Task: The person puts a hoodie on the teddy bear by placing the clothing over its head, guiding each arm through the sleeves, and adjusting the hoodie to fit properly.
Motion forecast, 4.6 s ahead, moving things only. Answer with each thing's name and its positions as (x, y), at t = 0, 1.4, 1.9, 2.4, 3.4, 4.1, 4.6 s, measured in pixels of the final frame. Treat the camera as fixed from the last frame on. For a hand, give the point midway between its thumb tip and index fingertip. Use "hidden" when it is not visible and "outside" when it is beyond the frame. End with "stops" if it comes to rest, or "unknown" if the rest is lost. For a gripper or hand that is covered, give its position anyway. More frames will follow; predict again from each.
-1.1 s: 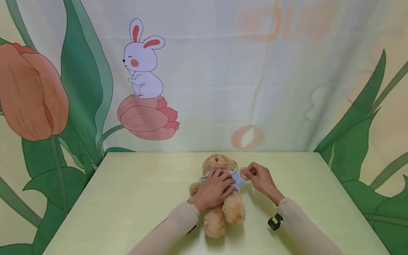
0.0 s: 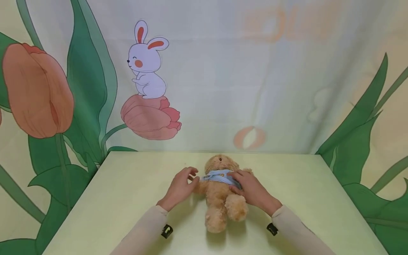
left hand: (197, 170) (205, 174) (207, 176) (206, 177) stops

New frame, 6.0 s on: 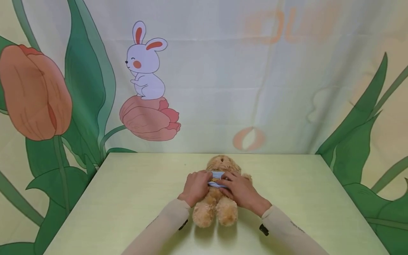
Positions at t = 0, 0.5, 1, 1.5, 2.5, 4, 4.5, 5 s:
left hand: (203, 175) (202, 177) (203, 179) (202, 179) (191, 173) (198, 176) (197, 177) (194, 176)

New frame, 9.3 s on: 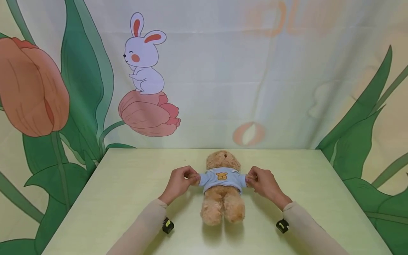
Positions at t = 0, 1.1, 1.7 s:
left hand: (195, 171) (204, 181) unknown
right hand: (238, 174) (227, 180) unknown

